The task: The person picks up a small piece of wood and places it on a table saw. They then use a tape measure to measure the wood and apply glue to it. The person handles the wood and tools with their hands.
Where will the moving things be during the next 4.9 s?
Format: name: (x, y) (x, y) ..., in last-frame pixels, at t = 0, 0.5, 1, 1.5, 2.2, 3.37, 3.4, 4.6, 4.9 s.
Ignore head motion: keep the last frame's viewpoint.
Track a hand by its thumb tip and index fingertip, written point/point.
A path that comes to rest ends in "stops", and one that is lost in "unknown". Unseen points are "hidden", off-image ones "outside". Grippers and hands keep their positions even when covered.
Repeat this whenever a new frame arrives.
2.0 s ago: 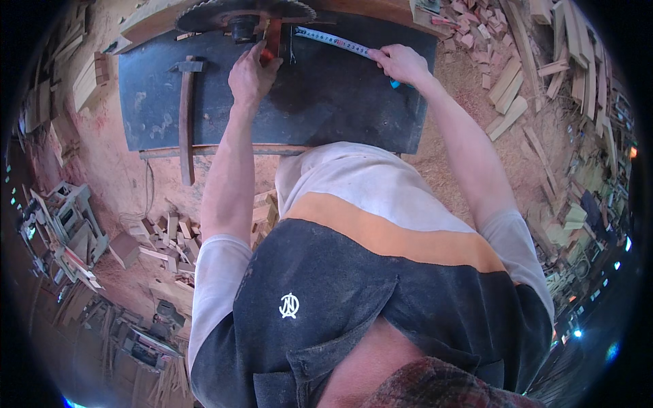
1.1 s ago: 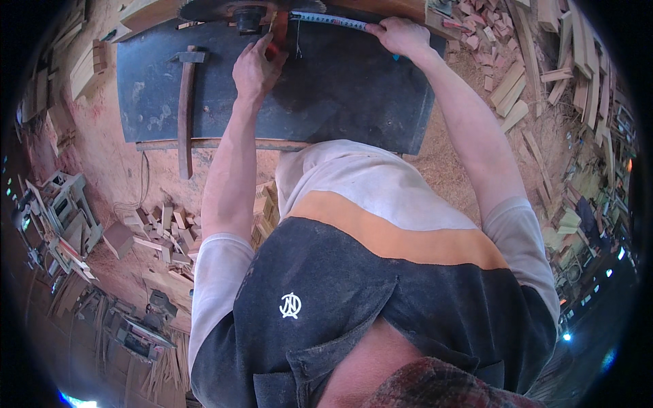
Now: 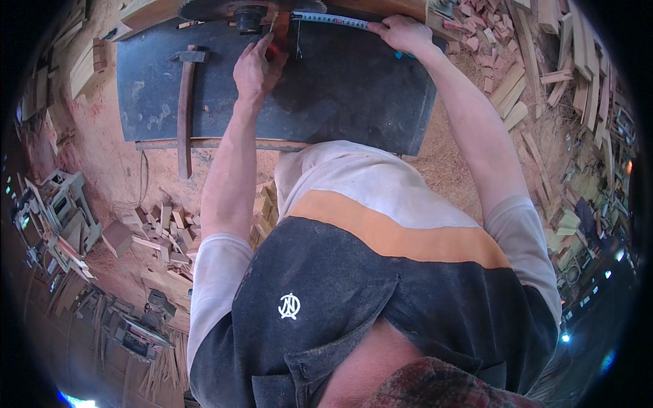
blue tape measure: (399, 51) (398, 50) (401, 55) (391, 132) (363, 125) (383, 123) stops
left hand: (284, 55)/(270, 34) (285, 53)/(268, 34) (284, 52)/(271, 33) (286, 53)/(269, 32) (283, 52)/(270, 32) (305, 125)/(296, 100) (305, 124)/(296, 99) (273, 52)/(262, 51) (273, 53)/(263, 51)
right hand: (368, 26)/(385, 29) (367, 25)/(384, 27) (369, 30)/(383, 37) (382, 113)/(380, 102) (366, 125)/(374, 111) (357, 139)/(402, 116) (358, 139)/(404, 118) (385, 191)/(399, 189) (392, 182)/(404, 177)

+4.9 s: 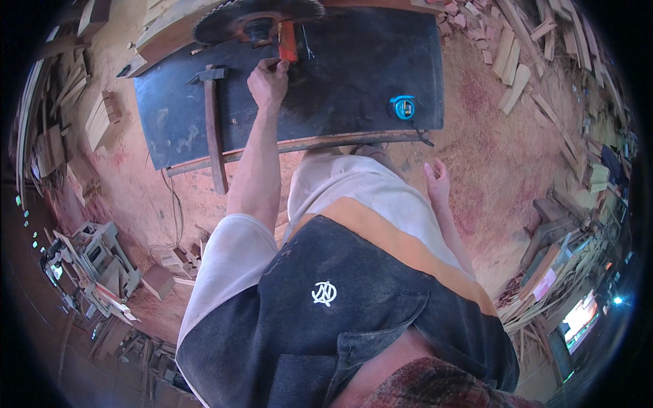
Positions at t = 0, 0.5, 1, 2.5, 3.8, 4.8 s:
white glue bottle with red nozzle: hidden hidden hidden hidden (563, 243) (510, 295)
left hand: (285, 62)/(276, 62) (285, 62)/(275, 63) (285, 63)/(275, 63) (538, 206)/(538, 200) (564, 242)/(565, 246) (512, 291)/(504, 303)
right hand: (425, 165)/(435, 159) (425, 170)/(435, 167) (422, 171)/(431, 167) (466, 227)/(456, 227) (531, 206)/(522, 198) (518, 175)/(510, 163)

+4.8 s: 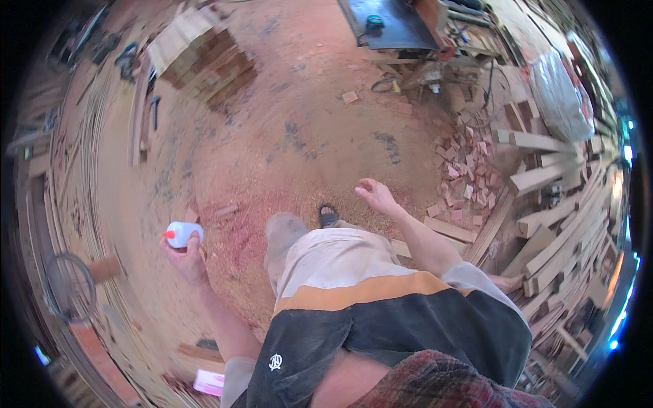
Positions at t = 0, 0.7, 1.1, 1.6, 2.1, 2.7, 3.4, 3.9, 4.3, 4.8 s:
white glue bottle with red nozzle: (184, 236) (289, 9) outside (378, 1) (380, 3) (387, 9) (377, 8) (383, 7) (373, 7) (371, 6)
left hand: (192, 234)/(169, 230) (297, 14)/(288, 4) outside outside (387, 1)/outside stops
right hand: (357, 191)/(363, 182) (361, 31)/(371, 28) outside outside/(387, 3) outside/(390, 7) (385, 3)/(393, 14) (378, 2)/(380, 12) (384, 0)/(387, 12) (373, 0)/(377, 11) (366, 2)/(379, 11)

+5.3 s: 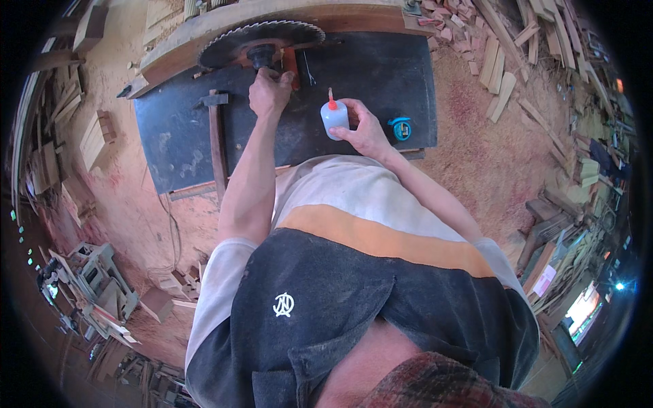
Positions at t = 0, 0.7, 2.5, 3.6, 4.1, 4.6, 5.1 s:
blue tape measure: (401, 129) (401, 129) (401, 129) (401, 129) (401, 129) (398, 129) (405, 97)
white glue bottle with red nozzle: (335, 119) (272, 111) (330, 122) (340, 119) stops
left hand: (290, 76)/(274, 79) (283, 114)/(260, 105) (307, 119)/(289, 100) (299, 87)/(275, 78) (294, 100)/(279, 77) (291, 94)/(289, 76) (293, 94)/(289, 74)
right hand: (332, 131)/(339, 105) (306, 128)/(302, 91) (324, 138)/(329, 109) (333, 136)/(339, 106) (379, 146)/(397, 112) (386, 141)/(398, 111) (423, 89)/(407, 84)

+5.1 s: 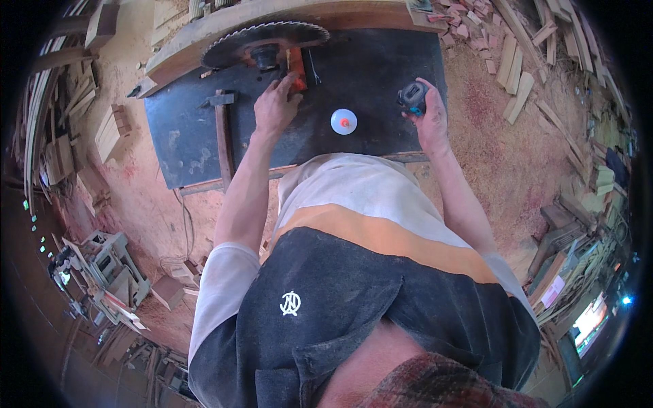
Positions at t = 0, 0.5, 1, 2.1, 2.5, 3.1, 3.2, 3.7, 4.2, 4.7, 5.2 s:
blue tape measure: (412, 98) (387, 81) (391, 86) (431, 77) (424, 58) (416, 45) (416, 46) (416, 46) (424, 64) (427, 115) (406, 134)
left hand: (299, 93)/(295, 73) (369, 83)/(367, 68) (384, 74)/(373, 72) (313, 69)/(303, 59) (304, 99)/(296, 78) (301, 94)/(296, 78) stops
right hand: (431, 90)/(416, 84) (394, 86)/(389, 60) (383, 100)/(385, 54) (417, 68)/(419, 67) (410, 51)/(416, 49) (401, 39)/(406, 35) (400, 39)/(406, 34) (399, 38)/(404, 32) (408, 52)/(412, 48) (413, 105)/(429, 86) (387, 135)/(403, 112)

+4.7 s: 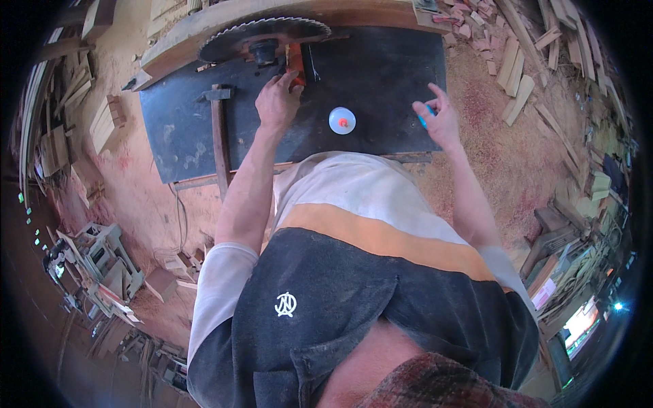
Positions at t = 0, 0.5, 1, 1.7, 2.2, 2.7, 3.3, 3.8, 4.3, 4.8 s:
blue tape measure: (426, 116) (405, 133) (402, 137) hidden hidden hidden hidden hidden hidden hidden
white glue bottle with red nozzle: (342, 120) (342, 120) (342, 120) (277, 108) (270, 95) (271, 98) (270, 105) (273, 80) (273, 105) (270, 134)
left hand: (299, 88)/(295, 73) (298, 86)/(295, 72) (326, 119)/(326, 85) (289, 118)/(264, 96) (280, 104)/(260, 89) (278, 106)/(264, 98) (278, 113)/(264, 104) (283, 87)/(265, 78) (281, 113)/(265, 102) (279, 142)/(264, 120)
right hand: (413, 106)/(430, 87) (385, 134)/(403, 112) (386, 138)/(400, 118) (340, 109)/(342, 85) (306, 80)/(303, 65) (310, 86)/(304, 67) (311, 86)/(305, 67) (312, 87)/(304, 67) (311, 88)/(305, 67) (298, 79)/(301, 64)

